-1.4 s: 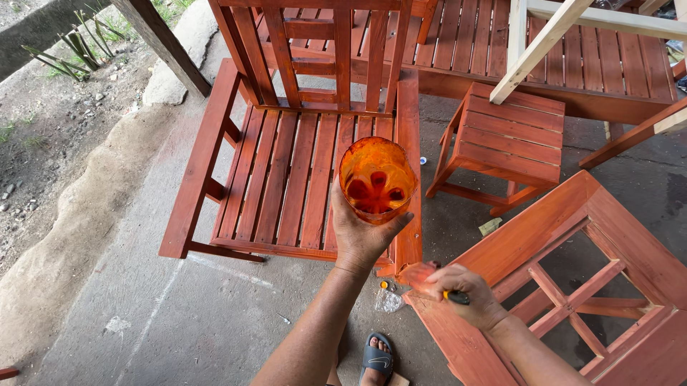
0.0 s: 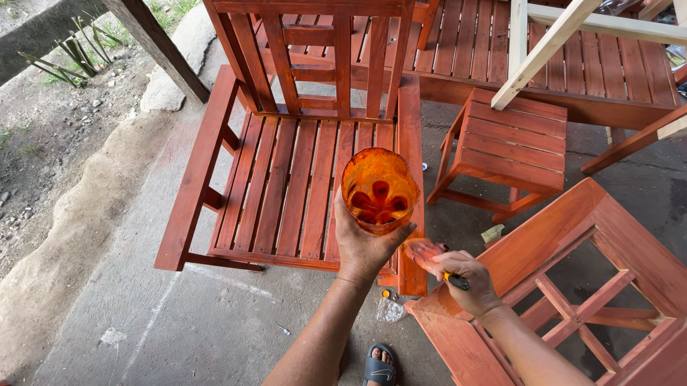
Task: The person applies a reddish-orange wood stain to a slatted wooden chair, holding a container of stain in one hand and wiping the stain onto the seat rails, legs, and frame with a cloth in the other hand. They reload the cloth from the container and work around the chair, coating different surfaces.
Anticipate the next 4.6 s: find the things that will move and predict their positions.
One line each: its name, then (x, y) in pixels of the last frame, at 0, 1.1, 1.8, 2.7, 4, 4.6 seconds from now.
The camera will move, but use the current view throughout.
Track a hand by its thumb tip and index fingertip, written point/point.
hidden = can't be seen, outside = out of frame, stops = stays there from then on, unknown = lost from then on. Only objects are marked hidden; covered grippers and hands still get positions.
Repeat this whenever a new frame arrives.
orange-stained cut plastic bottle container: (380, 191) (385, 155) (343, 84) (333, 83) (336, 90) (358, 109)
paintbrush with yellow and black handle: (438, 265) (429, 226) (419, 121) (417, 86) (418, 89) (419, 155)
left hand: (415, 222)/(357, 182) (418, 185)/(362, 149) (371, 103)/(326, 77) (358, 97)/(318, 78) (359, 101)/(322, 85) (384, 133)/(340, 101)
right hand: (443, 272)/(440, 274) (431, 231)/(424, 231) (421, 127)/(417, 125) (413, 91)/(410, 90) (413, 95)/(413, 91) (416, 163)/(415, 161)

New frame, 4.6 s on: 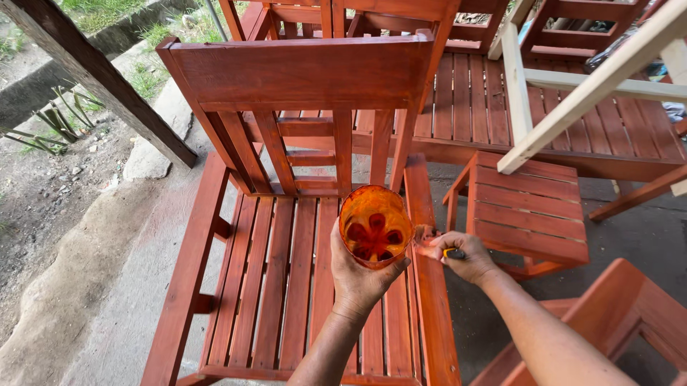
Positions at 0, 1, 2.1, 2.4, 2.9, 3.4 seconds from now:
orange-stained cut plastic bottle container: (375, 226) (391, 355) outside outside outside (326, 341)
paintbrush with yellow and black handle: (438, 247) outside outside outside outside (366, 385)
left hand: (409, 257)/(352, 213) outside/(360, 338) outside/(251, 379) outside outside outside/(294, 313)
right hand: (434, 255)/(434, 255) outside outside outside outside outside

